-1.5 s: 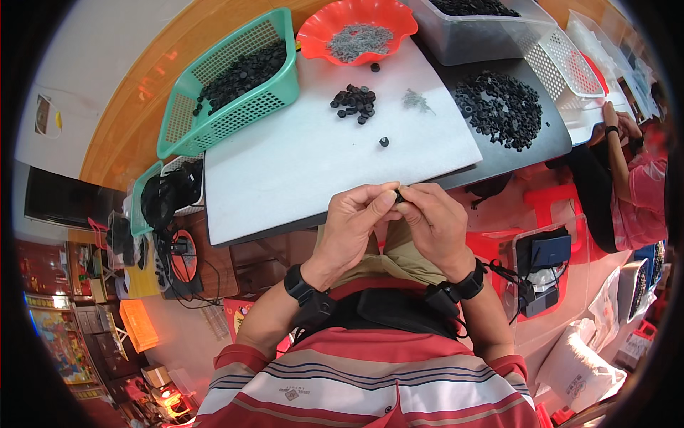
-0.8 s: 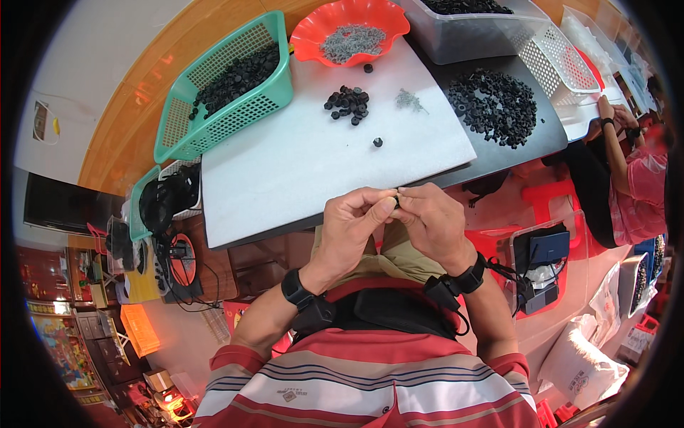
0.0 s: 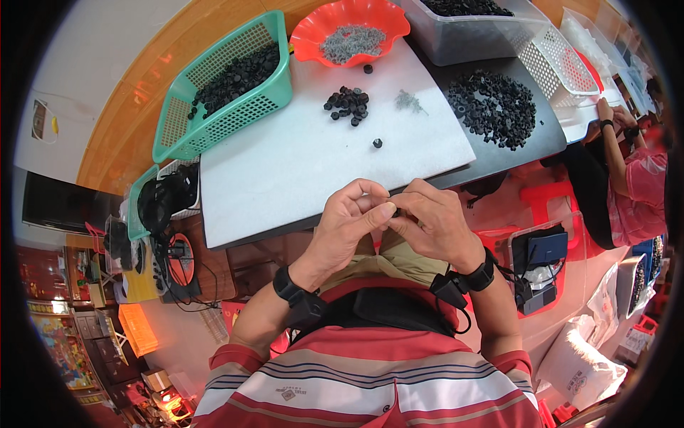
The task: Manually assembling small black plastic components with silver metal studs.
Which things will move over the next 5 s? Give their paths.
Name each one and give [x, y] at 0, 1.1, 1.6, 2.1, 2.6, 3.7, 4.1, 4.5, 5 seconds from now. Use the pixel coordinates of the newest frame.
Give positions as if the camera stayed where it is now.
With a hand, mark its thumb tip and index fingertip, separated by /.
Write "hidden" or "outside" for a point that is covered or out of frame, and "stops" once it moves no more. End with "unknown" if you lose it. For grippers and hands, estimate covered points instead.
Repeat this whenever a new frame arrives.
small black component with silver stud: [377, 143] [377, 143] [379, 145] [378, 155] stops
left hand: [388, 209]/[385, 197] [338, 161]/[330, 139] [380, 154]/[382, 141] [380, 163]/[381, 150] [382, 165]/[382, 151] [378, 160]/[376, 150] [376, 158]/[373, 146] [333, 130]/[342, 119] [351, 152]/[354, 146]
right hand: [388, 223]/[388, 204] [430, 135]/[431, 123] [432, 125]/[432, 115] [405, 93]/[398, 83] [388, 78]/[386, 79] [374, 80]/[382, 80] [382, 81]/[383, 81] [355, 132]/[357, 129] [387, 163]/[386, 146]

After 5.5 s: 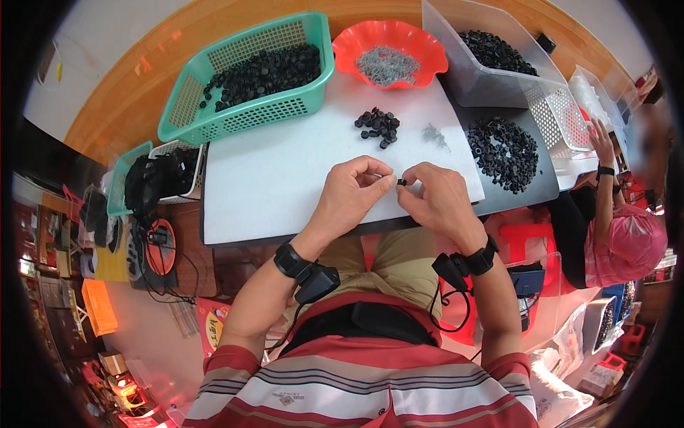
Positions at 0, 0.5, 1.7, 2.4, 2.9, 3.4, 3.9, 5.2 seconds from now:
small black component with silver stud: [402, 182] [404, 185] [408, 185] [416, 188] [412, 192] stops
left hand: [391, 181]/[390, 176] [395, 178]/[396, 178] [394, 179]/[401, 179] [388, 178]/[398, 174] [385, 182]/[395, 178] [389, 185]/[399, 180] [393, 190]/[402, 185] [400, 192]/[408, 191]
right hand: [403, 190]/[409, 183] [403, 194]/[400, 177] [407, 193]/[411, 180] [414, 194]/[420, 182] [409, 198]/[414, 182] [404, 201]/[410, 183] stops

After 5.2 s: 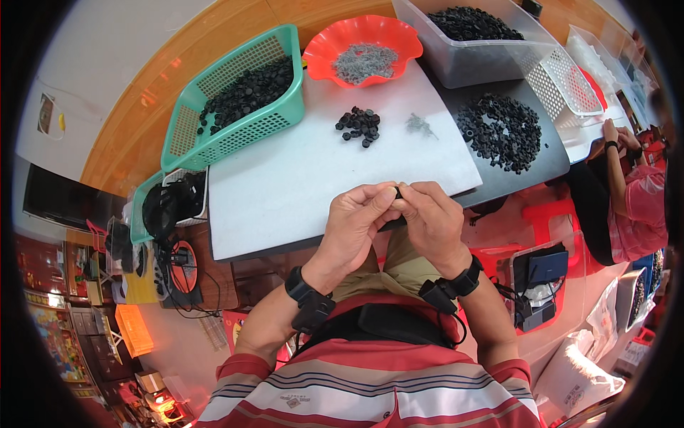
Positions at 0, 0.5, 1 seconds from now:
left hand: [385, 191]/[396, 188] [391, 197]/[400, 194] [321, 157]/[322, 151]
right hand: [396, 201]/[401, 186] [396, 206]/[400, 197] [417, 180]/[421, 172]

